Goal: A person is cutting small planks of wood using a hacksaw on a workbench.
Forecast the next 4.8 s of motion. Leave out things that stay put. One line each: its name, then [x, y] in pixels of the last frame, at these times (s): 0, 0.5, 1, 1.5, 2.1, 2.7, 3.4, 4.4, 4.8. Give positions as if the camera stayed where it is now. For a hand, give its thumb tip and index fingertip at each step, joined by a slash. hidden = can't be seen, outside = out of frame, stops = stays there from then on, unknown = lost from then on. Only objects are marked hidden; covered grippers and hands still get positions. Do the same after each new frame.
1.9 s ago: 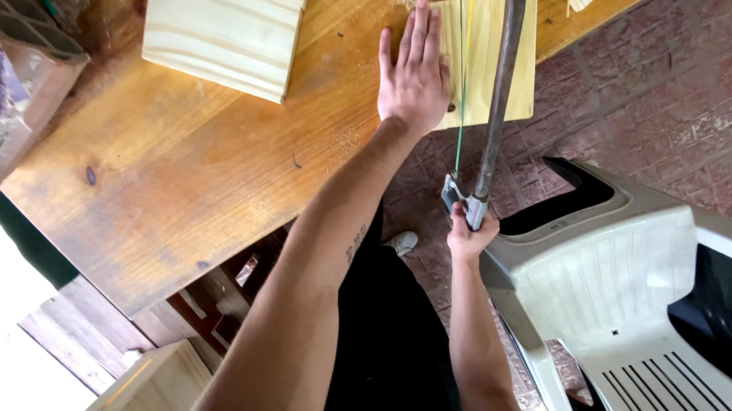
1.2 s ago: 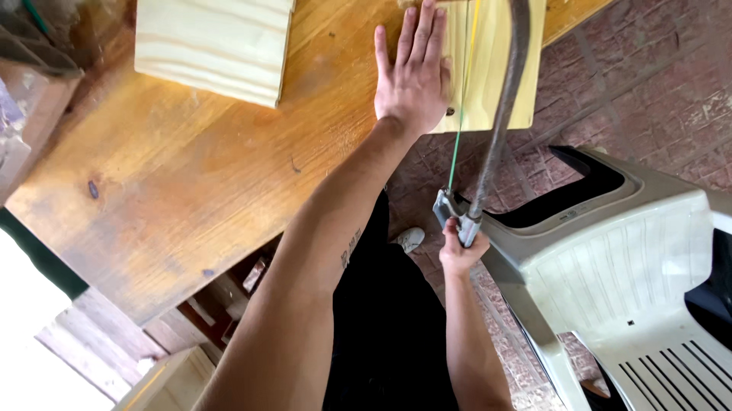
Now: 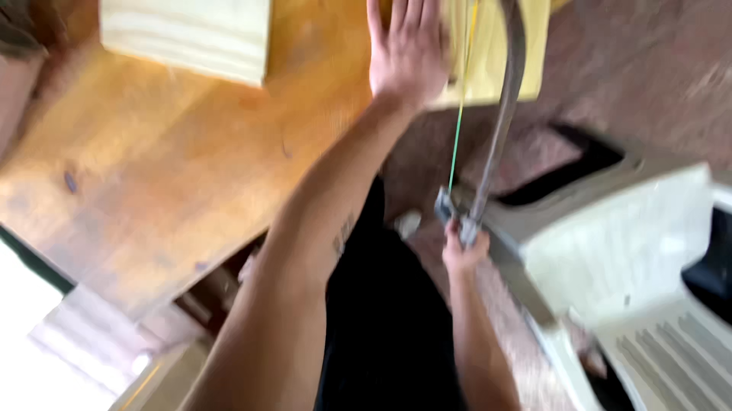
metal hacksaw with green and yellow blade: [504, 116] [508, 102] [497, 110] [502, 86] [511, 102] [502, 112] [518, 72] [511, 44] [518, 100]
small yellowish wooden plank with a dark knot: [487, 41] [492, 26] [487, 26] [482, 25] [489, 22] [492, 32] [488, 35] [486, 25] [487, 27]
right hand: [452, 218]/[450, 220] [450, 218]/[449, 218] [461, 230]/[459, 238] [460, 188]/[462, 197] [452, 212]/[452, 214] [462, 213]/[462, 221] [460, 163]/[460, 177] [468, 152]/[471, 154] [454, 206]/[451, 218]

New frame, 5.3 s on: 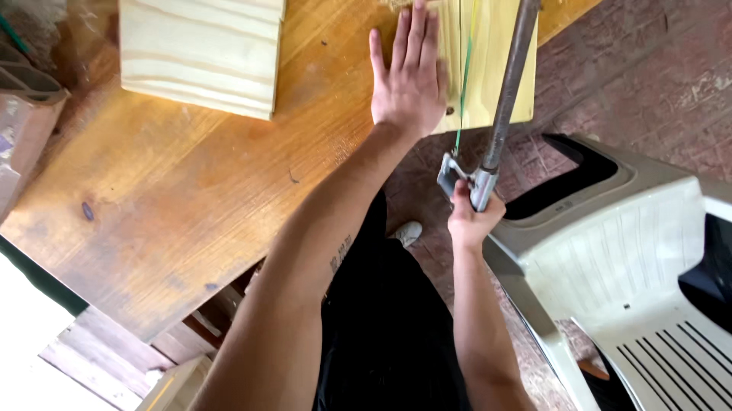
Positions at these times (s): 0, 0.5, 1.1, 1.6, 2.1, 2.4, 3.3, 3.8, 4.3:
metal hacksaw with green and yellow blade: [511, 80] [499, 118] [504, 116] [492, 104] [505, 119] [521, 113] [516, 84] [508, 82] [514, 84]
small yellowish wooden plank with a dark knot: [482, 63] [478, 61] [486, 59] [487, 58] [486, 57] [485, 55] [486, 50] stops
left hand: [445, 64]/[435, 15] [442, 64]/[428, 17] outside [432, 4]/[445, 8] [415, 28]/outside [419, 20]/outside [417, 27]/outside [420, 18]/outside [418, 20]/outside
right hand: [461, 190]/[461, 188] [453, 228]/[452, 227] [446, 230]/[444, 225] [458, 207]/[458, 213] [450, 221]/[452, 228] [458, 221]/[459, 222] [480, 191]/[479, 187] [467, 190]/[469, 193] [465, 199]/[467, 201]

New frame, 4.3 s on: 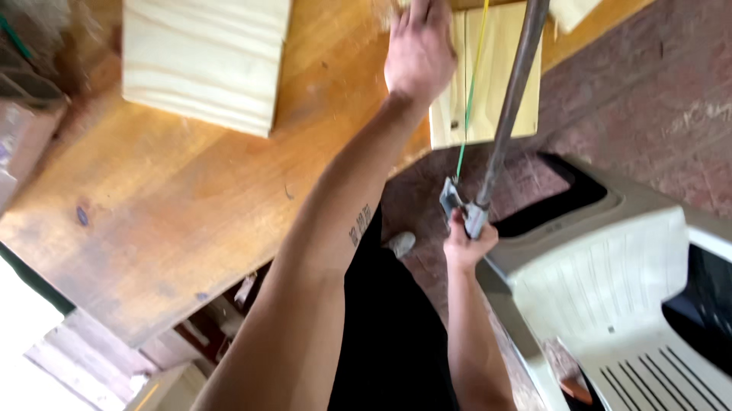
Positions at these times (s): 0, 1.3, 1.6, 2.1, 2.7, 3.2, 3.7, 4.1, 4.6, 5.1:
metal hacksaw with green and yellow blade: [510, 108] [510, 157] [497, 158] [490, 161] [485, 172] [479, 194] [477, 196] [471, 180] [480, 203] [498, 121]
small yellowish wooden plank with a dark knot: [485, 74] [486, 116] [490, 111] [497, 106] [490, 116] [491, 115] [510, 119] [510, 119] [488, 95] [488, 97]
left hand: [419, 45]/[442, 26] [434, 70]/[452, 59] [430, 66]/[453, 53] [431, 64]/[455, 46] [444, 53]/[458, 53] [445, 61]/[456, 59] [411, 145]/[422, 123] [385, 236]/[385, 231] [436, 134]/[437, 83] [436, 135]/[437, 82]
right hand: [458, 217]/[460, 220] [435, 263]/[435, 268] [445, 275]/[441, 274] [434, 261]/[434, 270] [432, 273]/[430, 279] [430, 302]/[429, 312] [435, 298]/[442, 320] [437, 286]/[442, 311] [441, 317]/[441, 341] [437, 228]/[445, 254]

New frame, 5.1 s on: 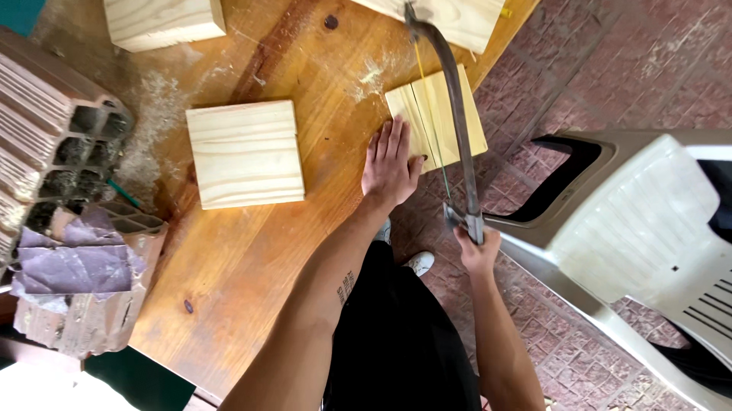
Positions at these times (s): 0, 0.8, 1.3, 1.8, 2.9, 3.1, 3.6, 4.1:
metal hacksaw with green and yellow blade: [462, 132] [449, 134] [455, 136] [462, 148] [463, 158] [466, 139] [461, 137] [463, 156]
small yellowish wooden plank with a dark knot: [436, 121] [436, 125] [437, 117] [443, 130] stops
left hand: [421, 159]/[406, 125] [413, 148]/[406, 126] [408, 111]/[393, 87] [419, 120]/[398, 95] [417, 119]/[402, 93] stops
right hand: [453, 228]/[469, 247] [447, 221]/[454, 234] [448, 222]/[455, 239] [449, 237]/[452, 242] [449, 247]/[455, 260] [447, 224]/[447, 225] [446, 226]/[447, 236] [450, 256]/[455, 265]

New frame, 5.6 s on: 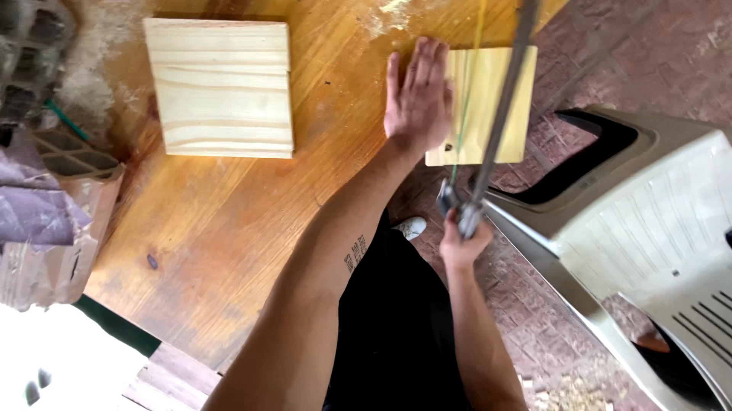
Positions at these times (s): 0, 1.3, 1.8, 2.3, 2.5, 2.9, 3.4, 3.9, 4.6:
metal hacksaw with green and yellow blade: [501, 114] [490, 138] [493, 142] [487, 144] [494, 125] [486, 138] [505, 117] [519, 124] [499, 135]
right hand: [450, 213]/[449, 222] [450, 248]/[450, 254] [459, 250]/[457, 257] [452, 247]/[454, 251] [458, 229]/[457, 230] [451, 242]/[453, 250] [455, 217]/[452, 221] [454, 213]/[453, 214] [451, 237]/[451, 238]

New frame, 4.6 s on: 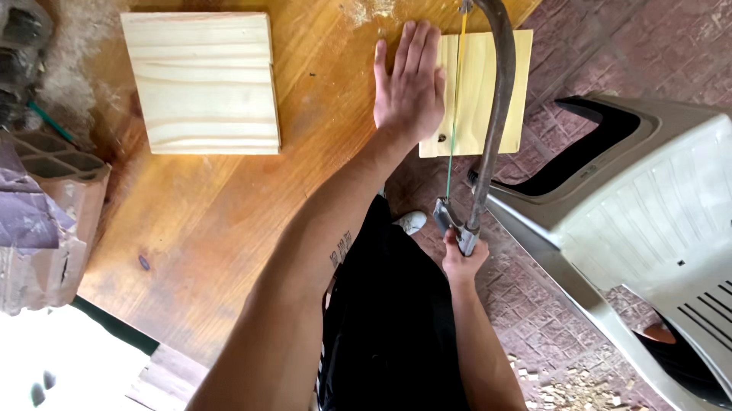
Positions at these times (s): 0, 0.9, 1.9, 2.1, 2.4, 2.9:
metal hacksaw with green and yellow blade: [495, 128] [492, 130] [495, 207] [532, 183] [569, 124] outside
small yellowish wooden plank with a dark knot: [475, 94] [474, 86] [478, 90] [476, 86] [425, 87] [397, 119]
left hand: [441, 68]/[432, 26] [440, 68]/[429, 26] [445, 67]/[429, 24] [442, 64]/[430, 22] [380, 79]/[369, 28] [372, 132]/[339, 96]
right hand: [449, 234]/[449, 235] [457, 237]/[455, 250] [464, 298]/[465, 310] [475, 286]/[477, 295] [534, 270]/[535, 296] [439, 95]/[479, 99]

